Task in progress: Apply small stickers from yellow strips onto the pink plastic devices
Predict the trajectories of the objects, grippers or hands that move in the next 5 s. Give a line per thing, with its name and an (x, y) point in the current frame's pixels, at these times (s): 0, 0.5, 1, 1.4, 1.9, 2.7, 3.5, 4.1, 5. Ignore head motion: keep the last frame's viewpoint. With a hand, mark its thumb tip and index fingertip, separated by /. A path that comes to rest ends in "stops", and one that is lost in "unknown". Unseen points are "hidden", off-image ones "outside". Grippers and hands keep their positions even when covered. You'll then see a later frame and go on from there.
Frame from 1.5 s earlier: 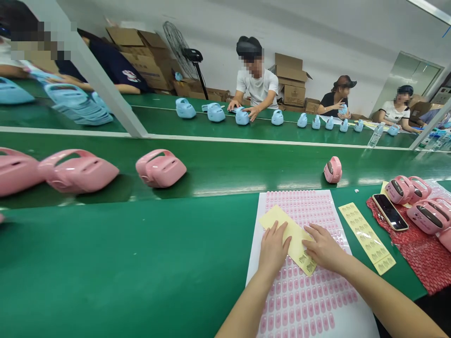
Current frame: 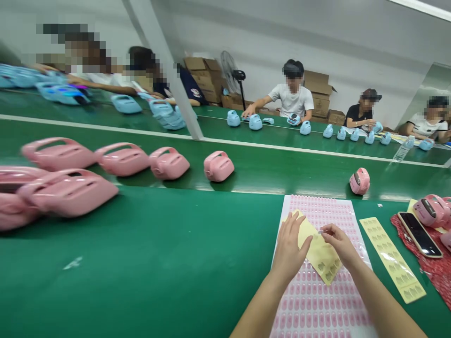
pink plastic device with handle: (218, 166) (218, 166) (240, 172) (282, 204) (297, 219) (296, 246) (302, 245) (302, 246) (290, 232)
small silver sticker: (321, 233) (310, 234) (308, 236) (301, 220) (303, 212) (326, 223) (306, 244) (306, 241) hidden
left hand: (306, 237)/(305, 217) (209, 168)/(204, 163) (244, 171)/(240, 177) (288, 231)/(288, 228) (300, 253)/(298, 246) (277, 235)/(285, 228) (292, 234)/(286, 223) (292, 233)/(285, 224) (282, 222)/(282, 217)
right hand: (321, 233)/(320, 232) (313, 234)/(310, 236) (310, 233)/(310, 237) (304, 214)/(305, 214) (307, 213)/(306, 214) (328, 222)/(328, 223) (305, 241)/(309, 241) (305, 237)/(307, 239) (318, 250)/(318, 251)

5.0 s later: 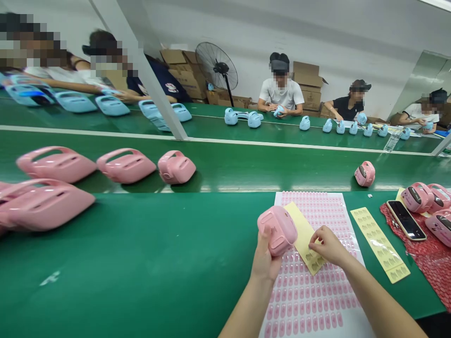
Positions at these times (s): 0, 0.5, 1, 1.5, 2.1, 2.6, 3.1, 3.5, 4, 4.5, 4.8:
pink plastic device with handle: (277, 230) (282, 224) (270, 221) (268, 222) (268, 225) (270, 226) (283, 222) (300, 226) (304, 231) stops
left hand: (271, 221)/(272, 215) (263, 221)/(276, 212) (247, 225)/(270, 211) (251, 226)/(270, 213) (255, 228)/(277, 212) (259, 228)/(277, 216) (267, 230)/(274, 214) (304, 251)/(288, 215) (303, 254)/(296, 218) (305, 253)/(299, 219) (304, 253)/(296, 217)
right hand: (310, 244)/(310, 245) (324, 199)/(319, 196) (315, 198)/(314, 199) (280, 222)/(282, 224) (282, 224)/(280, 224) (278, 233)/(276, 213) (318, 195)/(312, 190) (321, 194)/(319, 195) (304, 228)/(304, 230) (306, 230)/(304, 231) (311, 226)/(300, 225)

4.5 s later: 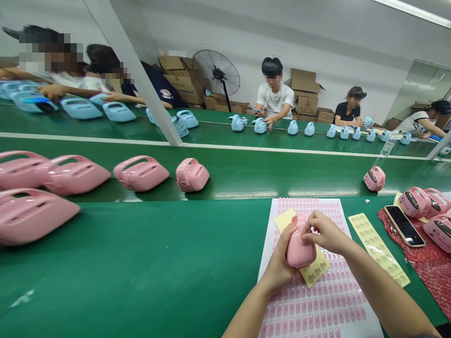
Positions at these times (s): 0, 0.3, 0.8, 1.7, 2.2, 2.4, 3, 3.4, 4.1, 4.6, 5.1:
pink plastic device with handle: (300, 244) (298, 245) (297, 243) (322, 178) (333, 174) stops
pink plastic device with handle: (192, 175) (192, 175) (192, 175) (192, 175) (192, 175) (192, 175) (192, 175) (192, 175) (214, 176) (268, 237) (250, 290)
yellow sticker strip: (312, 260) (312, 260) (312, 260) (295, 245) (296, 241) (292, 239) (292, 241) (301, 262) stops
small silver sticker: hidden hidden hidden hidden hidden hidden (310, 247) (297, 236) (292, 239) (280, 231) (291, 234)
left hand: (303, 263)/(296, 227) (302, 263)/(293, 225) (303, 262)/(293, 225) (294, 251)/(293, 232) (290, 247)/(295, 232) (291, 249)/(297, 235) (291, 251)/(298, 235) (247, 205)/(241, 197) (233, 183)/(234, 188) (291, 252)/(293, 251) unknown
right hand: (303, 239)/(302, 240) (309, 235)/(297, 234) (304, 241)/(297, 226) (323, 185)/(324, 184) (322, 202)/(320, 195) (307, 254)/(302, 248) (308, 244)/(308, 247) (299, 234)/(297, 234) (294, 235)/(294, 239) (281, 229)/(284, 232) (293, 232)/(298, 235)

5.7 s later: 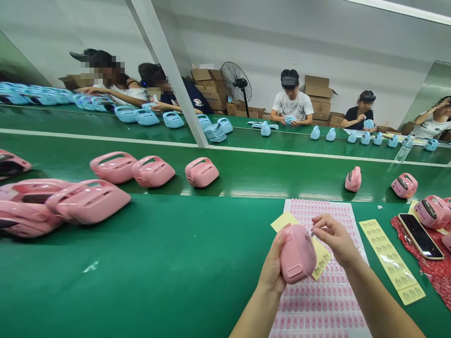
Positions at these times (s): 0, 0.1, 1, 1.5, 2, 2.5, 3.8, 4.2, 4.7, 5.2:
pink plastic device with handle: (297, 253) (298, 252) (298, 248) (299, 248) (299, 246) (298, 244) (281, 234) (274, 236) stops
small silver sticker: (311, 233) (306, 237) (302, 245) (301, 244) (302, 240) hidden hidden hidden hidden hidden
left hand: (285, 231)/(290, 227) (292, 230)/(289, 225) (297, 228)/(290, 223) (297, 227)/(289, 223) (297, 227)/(289, 223) (297, 228)/(289, 223) (259, 232)/(280, 219) (258, 235)/(277, 225) stops
right hand: (313, 230)/(314, 232) (306, 236)/(308, 237) (302, 240)/(302, 242) (302, 239)/(301, 241) (318, 238)/(313, 237) (308, 242)/(303, 244) (323, 205)/(322, 208) (283, 232)/(283, 237) (287, 230)/(283, 236) (288, 230)/(284, 237)

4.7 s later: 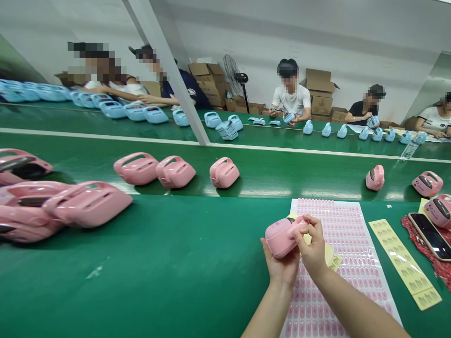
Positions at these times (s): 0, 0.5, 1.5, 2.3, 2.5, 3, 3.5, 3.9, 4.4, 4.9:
pink plastic device with handle: (284, 237) (285, 237) (284, 238) (291, 233) (299, 237) (324, 249) (325, 251) (325, 252) (324, 253) (326, 261)
left hand: (267, 236)/(286, 224) (268, 236)/(284, 224) (268, 238)/(283, 225) (271, 232)/(280, 219) (293, 238)/(290, 219) (329, 271)/(317, 232) (329, 274)/(321, 236) (329, 276)/(321, 236) (329, 277)/(322, 239) (330, 291)/(314, 244)
right hand: (296, 231)/(293, 237) (297, 231)/(294, 239) (301, 239)/(298, 222) (333, 200)/(331, 198) (332, 202)/(329, 201) (326, 237)/(327, 234) (327, 245)/(326, 245) (328, 247)/(327, 245) (328, 246)/(322, 233) (321, 235)/(318, 231)

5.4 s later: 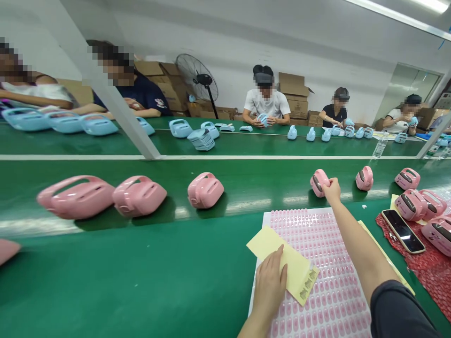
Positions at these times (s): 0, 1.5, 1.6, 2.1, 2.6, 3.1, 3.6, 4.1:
pink plastic device with handle: (320, 183) (334, 183) stops
pink plastic device with handle: (205, 191) (205, 191) (205, 191) (216, 191) (272, 225) (286, 222) (284, 260) (268, 261)
small silver sticker: hidden (296, 246) (288, 244) (285, 257) (298, 229) (279, 238) (294, 229) (297, 233)
left hand: (287, 264)/(285, 248) (279, 246)/(275, 234) (256, 228)/(249, 219) (216, 188)/(216, 190) (284, 234)/(282, 232) (281, 263)/(282, 250) (251, 246)/(284, 230) (256, 235)/(263, 225)
right hand: (325, 185)/(326, 181) (297, 244)/(301, 244) (289, 245)/(293, 246) (285, 255)/(287, 259) (300, 227)/(301, 226) (279, 237)/(284, 238) (296, 227)/(302, 229) (298, 232)/(301, 232)

